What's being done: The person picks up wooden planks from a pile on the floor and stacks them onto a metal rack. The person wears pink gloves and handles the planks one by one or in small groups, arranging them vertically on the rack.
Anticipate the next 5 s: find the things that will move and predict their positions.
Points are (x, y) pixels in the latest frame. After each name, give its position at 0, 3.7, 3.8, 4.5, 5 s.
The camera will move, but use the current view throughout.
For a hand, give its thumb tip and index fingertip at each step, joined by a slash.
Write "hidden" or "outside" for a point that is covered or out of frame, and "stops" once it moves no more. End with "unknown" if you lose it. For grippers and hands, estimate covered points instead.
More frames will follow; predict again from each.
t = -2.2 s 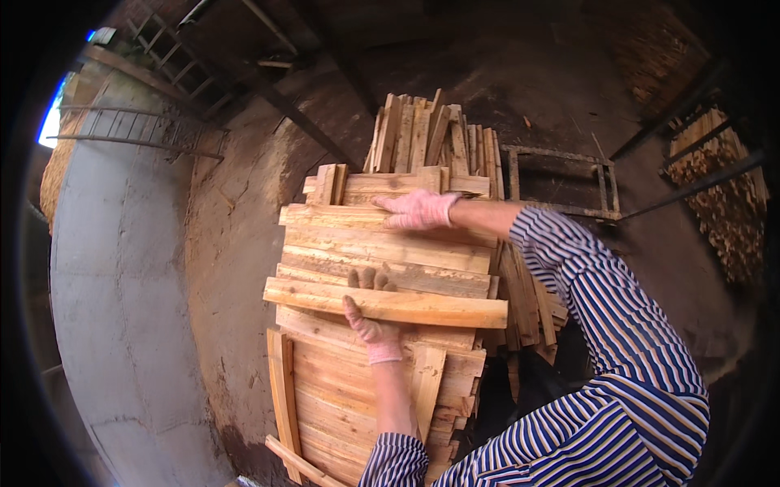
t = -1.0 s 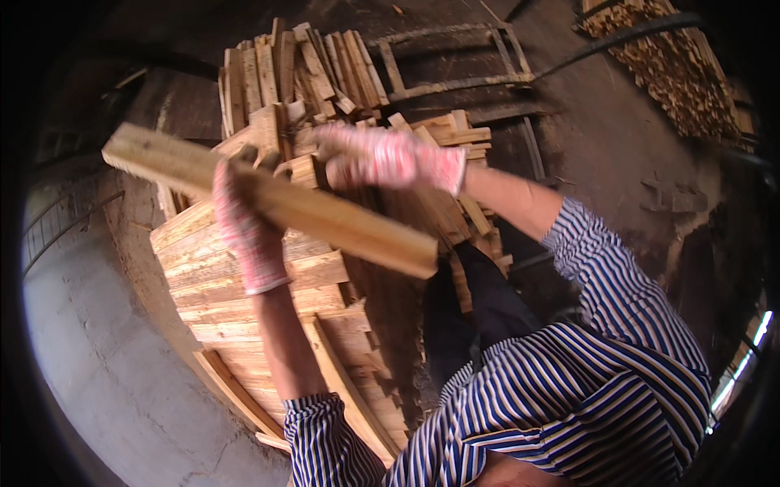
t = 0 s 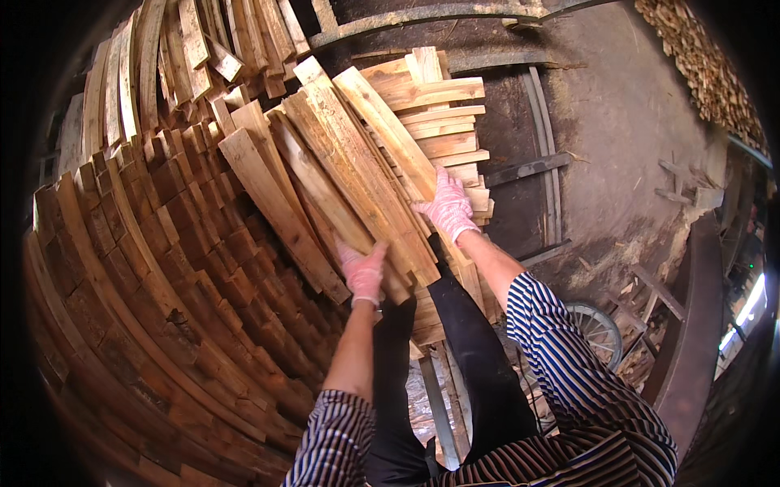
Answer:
bundle of wooden planks: (356, 189) (193, 365) (193, 365) (359, 172) (402, 242)

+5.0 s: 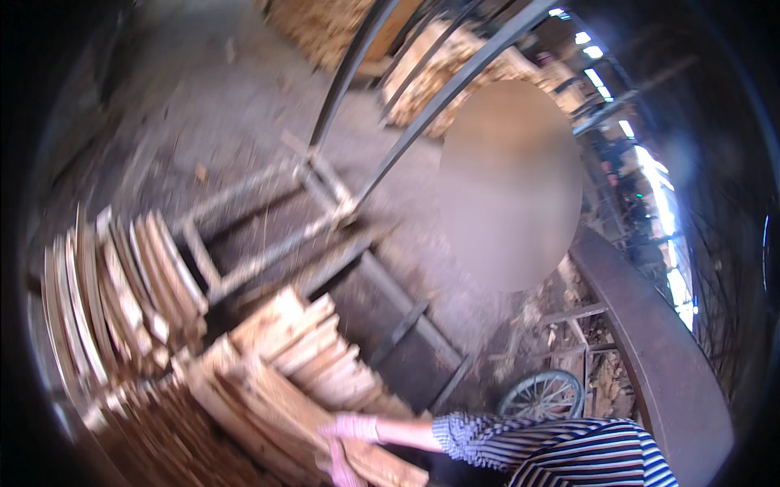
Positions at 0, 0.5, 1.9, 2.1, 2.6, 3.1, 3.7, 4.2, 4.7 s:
bundle of wooden planks: (323, 429) (299, 441) hidden hidden hidden hidden hidden hidden hidden
left hand: (332, 442)/(323, 441) (308, 434)/(275, 412) unknown
right hand: (317, 434)/(320, 436) (358, 464)/(333, 456) unknown

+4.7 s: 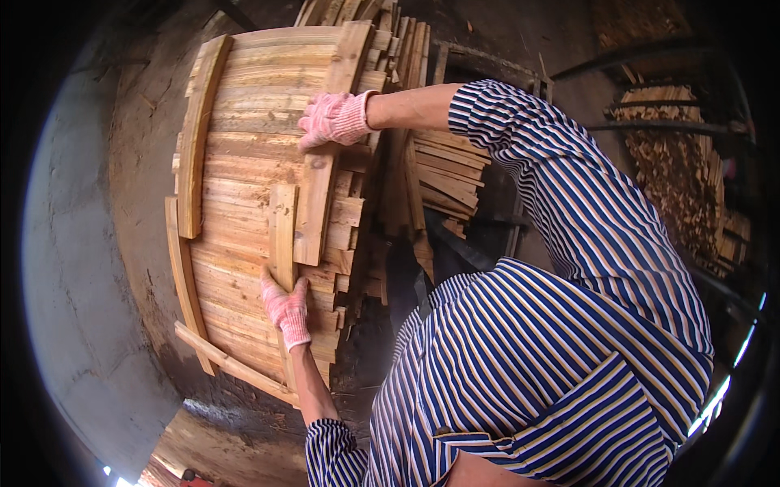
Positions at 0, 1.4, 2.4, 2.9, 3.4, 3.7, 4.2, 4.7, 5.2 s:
pale wooden plank: (284, 286) hidden hidden hidden hidden hidden (299, 318) stops
bundle of wooden planks: hidden (392, 163) (402, 164) (420, 172) (463, 203) (460, 186) (472, 185) (338, 190) (232, 239)
left hand: (302, 279)/(268, 265) (374, 224)/(357, 214) (399, 196)/(382, 201) (416, 191)/(414, 197) (455, 203)/(454, 208) (446, 160)/(449, 168) (475, 193)/(451, 179) (368, 235)/(331, 213) (232, 310)/(232, 304)
right hand: (332, 144)/(304, 141) (401, 192)/(413, 184) (413, 195)/(423, 184) (428, 183)/(432, 177) (476, 194)/(462, 203) (462, 166)/(454, 170) (490, 202)/(477, 192) (405, 219)/(364, 168) (231, 239)/(219, 212)

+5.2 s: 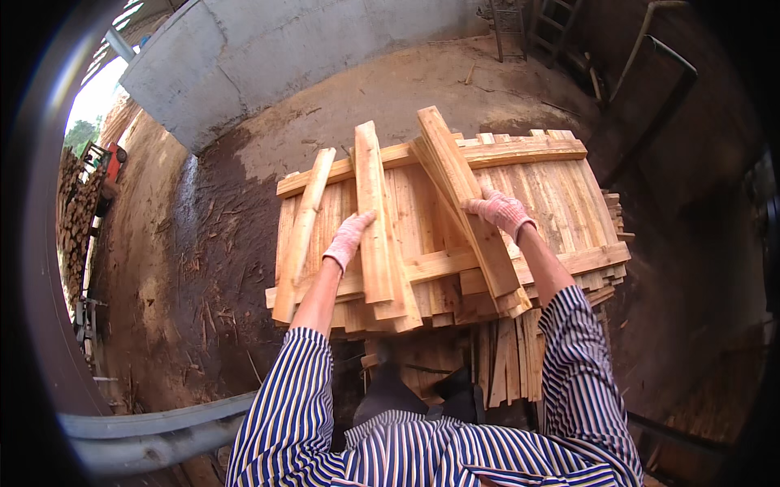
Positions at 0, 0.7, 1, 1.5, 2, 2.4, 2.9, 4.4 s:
thin wooden slat: (372, 213) (379, 207) (385, 219) (384, 222) (393, 208) (395, 214) hidden hidden
yellowish wooden plank: (395, 262) (375, 224) (381, 233) (378, 230) hidden hidden hidden (421, 213)
left hand: (379, 210)/(375, 209) (321, 224)/(304, 219) (292, 216)/(308, 226) (324, 234)/(297, 225) (322, 233)/(304, 223) (436, 259)/(433, 232) (614, 416)/(639, 384) (305, 237)/(282, 224)
right hand: (467, 205)/(477, 189) (369, 231)/(383, 204) (298, 258)/(309, 233) (379, 224)/(398, 193) (387, 228)/(394, 202) (400, 263)/(433, 202) unknown

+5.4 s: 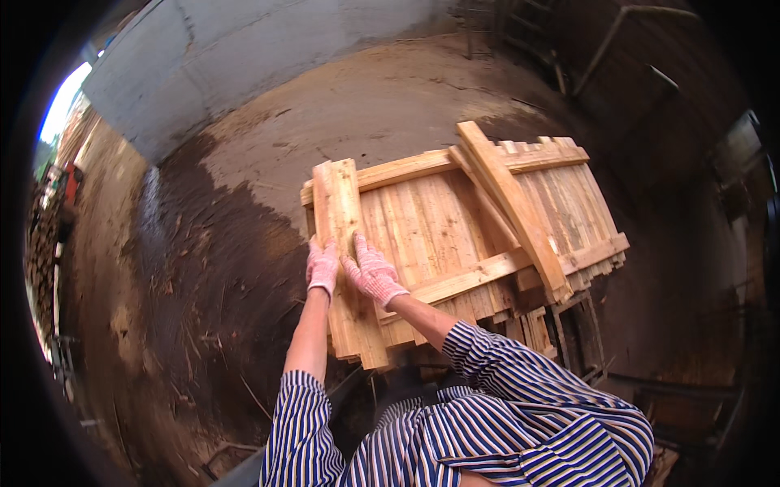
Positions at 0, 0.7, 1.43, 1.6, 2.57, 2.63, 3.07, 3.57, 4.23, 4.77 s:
narrow wooden plank: (329, 258) (327, 260) (342, 254) (325, 264) (326, 275) (329, 270) (328, 254) stops
bundle of wooden planks: (512, 209) (510, 204) (511, 208) (467, 219) (386, 247) (393, 248) stops
left hand: (330, 239)/(314, 236) (328, 240)/(314, 236) (345, 235)/(330, 231) (333, 240)/(318, 237) (328, 266)/(332, 244) (338, 257)/(325, 237) (331, 348)/(320, 309) (313, 339)/(305, 311) (436, 379)/(429, 369) (466, 326)/(457, 329)
right hand: (346, 258)/(364, 228) (509, 223)/(516, 197) (513, 219)/(516, 192) (464, 216)/(473, 192) (383, 233)/(386, 211) (386, 231)/(391, 208) (457, 294)/(442, 268) (441, 291)/(435, 281) (515, 374)/(523, 366) (505, 337)/(508, 338)

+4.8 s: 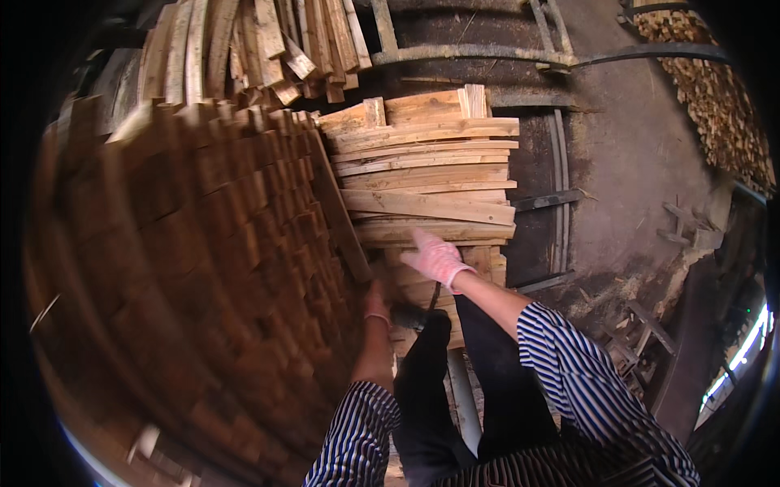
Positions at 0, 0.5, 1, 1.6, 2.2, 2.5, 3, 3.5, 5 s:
bundle of wooden planks: (427, 217) (427, 217) (426, 211) (420, 245) (484, 289) (476, 278) outside outside outside
left hand: (385, 268)/(390, 271) (371, 262)/(380, 255) (396, 250)/(415, 244) (398, 250)/(418, 242) (459, 275)/(480, 264) (458, 235)/(476, 249) outside/(381, 479) outside outside
right hand: (414, 251)/(422, 228) (367, 227)/(380, 211) (449, 227)/(450, 196) (460, 271)/(461, 244) (484, 299)/(498, 252) (466, 249)/(459, 257) outside outside outside

